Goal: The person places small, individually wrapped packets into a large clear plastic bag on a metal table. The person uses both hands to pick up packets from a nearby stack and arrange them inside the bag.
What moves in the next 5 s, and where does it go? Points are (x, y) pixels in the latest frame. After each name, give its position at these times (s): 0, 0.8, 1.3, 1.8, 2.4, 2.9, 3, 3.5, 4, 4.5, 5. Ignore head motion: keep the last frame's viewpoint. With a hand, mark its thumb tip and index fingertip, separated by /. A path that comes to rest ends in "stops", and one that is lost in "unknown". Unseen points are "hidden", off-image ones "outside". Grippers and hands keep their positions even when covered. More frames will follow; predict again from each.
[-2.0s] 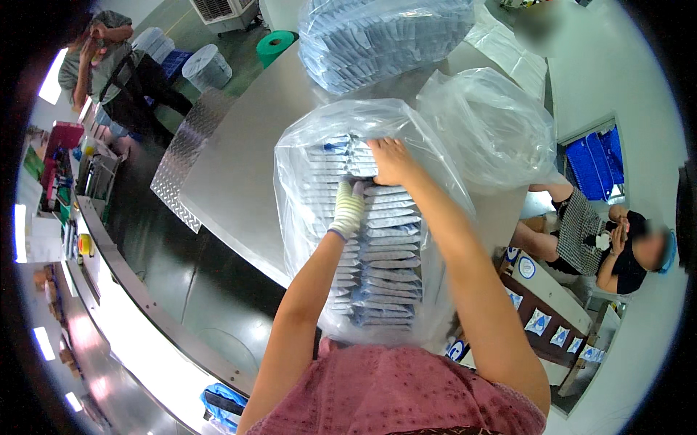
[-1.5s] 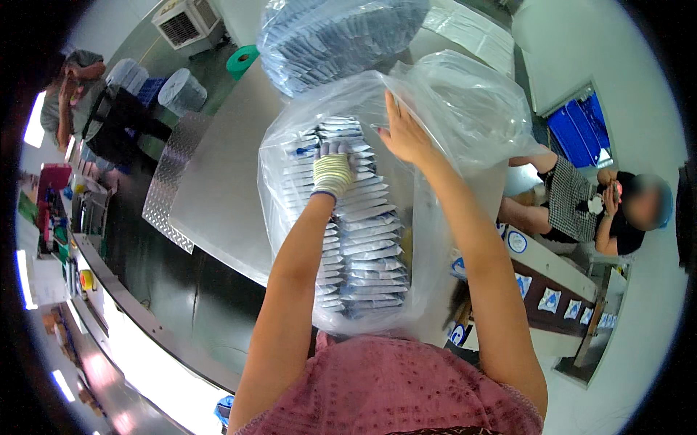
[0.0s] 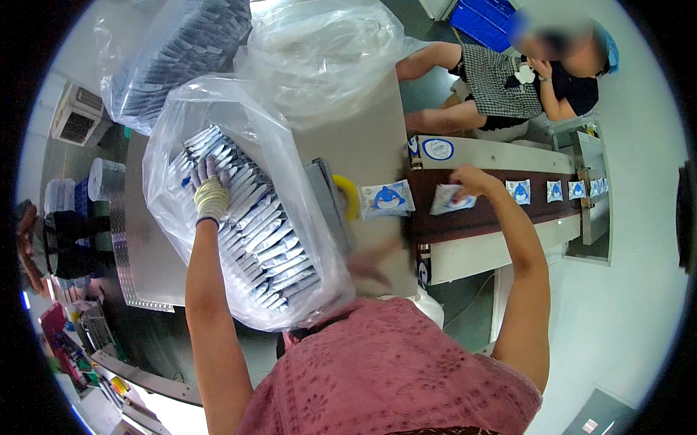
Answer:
large clear plastic bag of packets: (245, 204) (245, 204) (245, 204) (245, 204) (245, 204) (245, 204) (245, 204) (245, 204) (245, 204) (245, 204) (263, 188)
stack of blue and white packets: (451, 199) (394, 255) (212, 174) (197, 150) (202, 134) stops
stack of blue and white packets: hidden hidden hidden hidden hidden hidden hidden (490, 194) (415, 205) (384, 241) (364, 193)
left hand: (222, 176)/(208, 159) (228, 169)/(215, 156) (195, 158)/(204, 149) (172, 159)/(171, 154) (203, 182)/(201, 174) (242, 248)/(228, 229) (259, 264)/(247, 243) (297, 285)/(293, 262) (294, 293)/(287, 270) (234, 284)/(218, 266) (194, 199)/(161, 209)
right hand: (458, 201)/(455, 185) (396, 274)/(402, 247) (238, 192)/(224, 136) (212, 154)/(192, 133) (326, 144)/(322, 138) (355, 203)/(349, 195) (386, 220)/(384, 209) (493, 191)/(493, 180) (412, 210)/(402, 189) (383, 254)/(381, 223) (387, 198)/(382, 171)

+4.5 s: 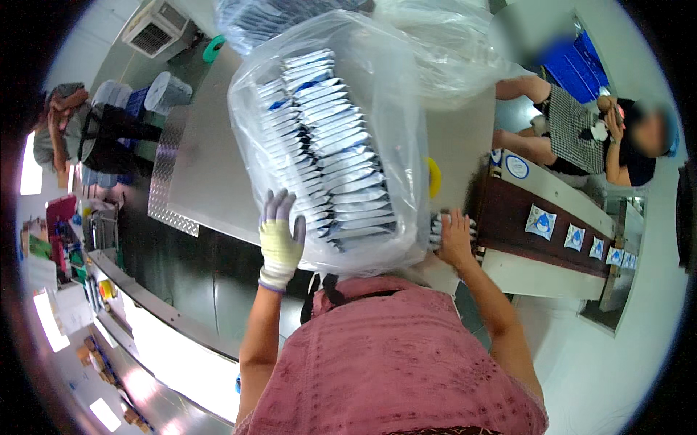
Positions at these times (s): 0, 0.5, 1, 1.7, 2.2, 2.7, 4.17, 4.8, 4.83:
large clear plastic bag of packets: (330, 147) (347, 143) (318, 147) (318, 140) (318, 140) (318, 140) (318, 140) (307, 140) (306, 141)
stack of blue and white packets: (446, 231) (465, 173) (235, 118) (261, 88) (262, 91) (262, 91) (262, 91) hidden hidden
stack of blue and white packets: hidden hidden hidden hidden hidden (564, 227) (451, 250) (254, 119) (255, 119)
left hand: (300, 218)/(292, 195) (277, 127)/(237, 125) (210, 127)/(204, 124) (217, 145)/(193, 127) (382, 260)/(391, 248) (406, 284)/(418, 274) (297, 229)/(304, 188) (264, 202)/(263, 196) (264, 205)/(263, 198)
right hand: (437, 244)/(447, 214) (479, 187)/(476, 163) (249, 129)/(250, 98) (295, 104)/(272, 80) (444, 220)/(456, 207) (543, 233)/(546, 226) (449, 253)/(464, 227) (270, 139)/(260, 97) (272, 138)/(258, 97)

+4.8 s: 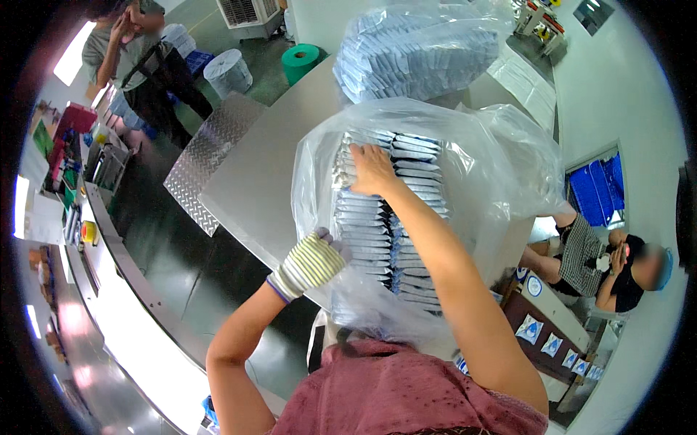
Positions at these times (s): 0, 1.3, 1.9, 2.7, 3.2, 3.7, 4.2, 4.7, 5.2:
stack of blue and white packets: (351, 169) (370, 176) (370, 176) (370, 176) (370, 176) (370, 176) (370, 176) (370, 176) hidden
stack of blue and white packets: hidden hidden (536, 336) (472, 295) (468, 357) (507, 346) (513, 328) (518, 299) (360, 200)
single blue and white packet: hidden hidden hidden hidden (461, 321) (488, 223) (496, 238) (496, 238) hidden
left hand: (338, 262)/(337, 255) (429, 368)/(453, 352) (438, 364)/(455, 351) (429, 361)/(444, 352) (472, 327)/(480, 316) (486, 255)/(491, 245) (493, 313)/(507, 305) (320, 189)/(300, 153) (298, 188)/(284, 169)
right hand: (354, 192)/(357, 145) (513, 346)/(519, 343) (532, 329)/(539, 322) (469, 309)/(472, 288) (458, 355)/(460, 332) (502, 340)/(502, 325) (503, 334)/(515, 308) (503, 320)/(514, 281) (358, 218)/(351, 184)

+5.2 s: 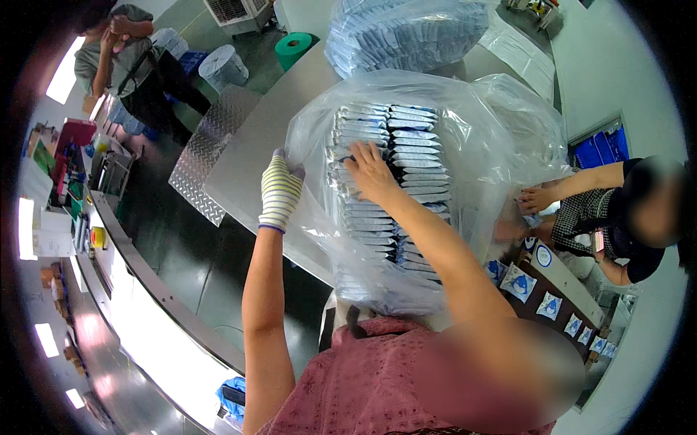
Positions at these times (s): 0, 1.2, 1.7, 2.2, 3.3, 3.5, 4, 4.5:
stack of blue and white packets: (359, 174) (390, 192) (390, 192) (390, 192) hidden hidden hidden hidden
stack of blue and white packets: hidden hidden (537, 304) (483, 276) (363, 204) (364, 202) (364, 212) (364, 212)
left hand: (296, 166)/(281, 149) (375, 223)/(373, 212) (382, 240)/(387, 228) (378, 250)/(384, 236) (345, 279)/(349, 267) (376, 273)/(371, 256) (375, 238)/(367, 232) (361, 235)/(362, 222)
right hand: (360, 193)/(351, 158) (534, 318)/(539, 314) (534, 311)/(541, 294) (480, 286)/(485, 268) (365, 214)/(360, 188) (366, 214)/(361, 186) (479, 276)/(492, 264) (527, 322)/(533, 316)

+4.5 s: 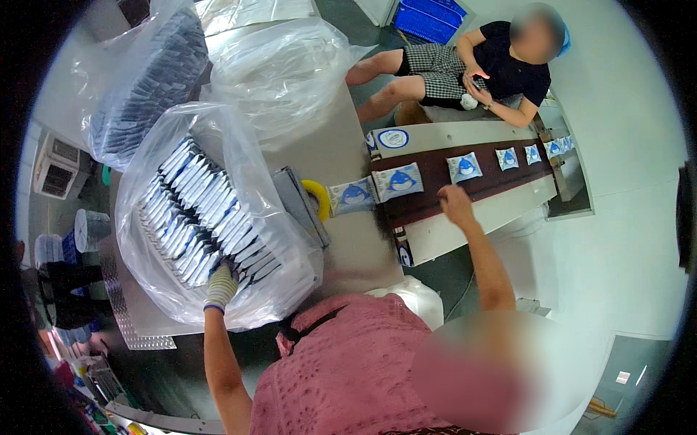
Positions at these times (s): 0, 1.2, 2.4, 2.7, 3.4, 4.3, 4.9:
large clear plastic bag of packets: (216, 217) (216, 217) (206, 232) (204, 234) (217, 218) (212, 219) (209, 223)
stack of blue and white packets: hidden (354, 238) (215, 286) (228, 279) (225, 284) stops
stack of blue and white packets: hidden hidden hidden hidden hidden (437, 181) (354, 215)
left hand: (234, 269)/(228, 259) (235, 276)/(230, 272) (250, 323)/(249, 318) (262, 329)/(250, 318) (253, 294)/(248, 291) (255, 295)/(248, 299) (251, 300)/(244, 297)
right hand: (443, 201)/(442, 192) (367, 254)/(367, 230) (231, 294)/(215, 270) (228, 285)/(219, 279) (358, 233)/(357, 218) (439, 189)/(435, 171) (358, 228)/(352, 199)

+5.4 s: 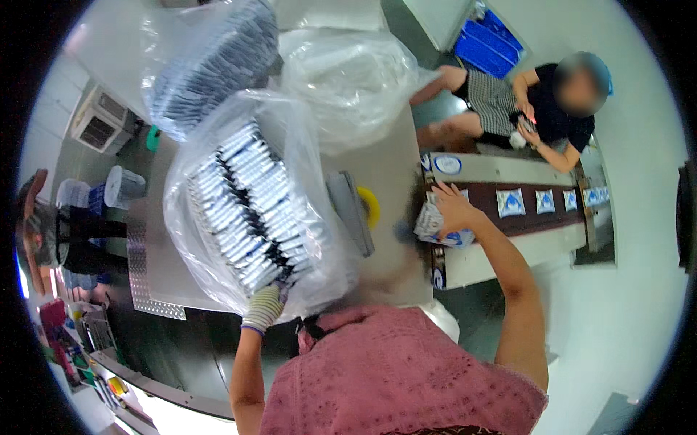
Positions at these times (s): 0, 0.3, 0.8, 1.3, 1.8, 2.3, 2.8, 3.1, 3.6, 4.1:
large clear plastic bag of packets: (256, 207) (253, 208) (252, 224) (257, 207) (246, 226) (257, 224) (260, 217) stops
stack of blue and white packets: (441, 221) (414, 234) (399, 260) (261, 297) (283, 295) (295, 296) hidden hidden hidden hidden
stack of blue and white packets: hidden hidden hidden hidden hidden hidden hidden hidden (473, 211) (399, 229)
left hand: (285, 289)/(278, 288) (283, 289)/(277, 288) (296, 320)/(278, 312) (289, 308)/(286, 292) (282, 332)/(283, 319) (243, 285)/(256, 273) (278, 276)/(268, 251) (312, 287)/(304, 262) (308, 294)/(298, 271) (302, 290)/(290, 268)
right hand: (443, 236)/(440, 204) (414, 248)/(414, 217) (392, 272)/(394, 239) (274, 309)/(253, 276) (281, 304)/(276, 299) (322, 232)/(325, 207) (347, 238)/(347, 222) (466, 207)/(464, 205) (476, 219)/(471, 199) (402, 241)/(406, 214)

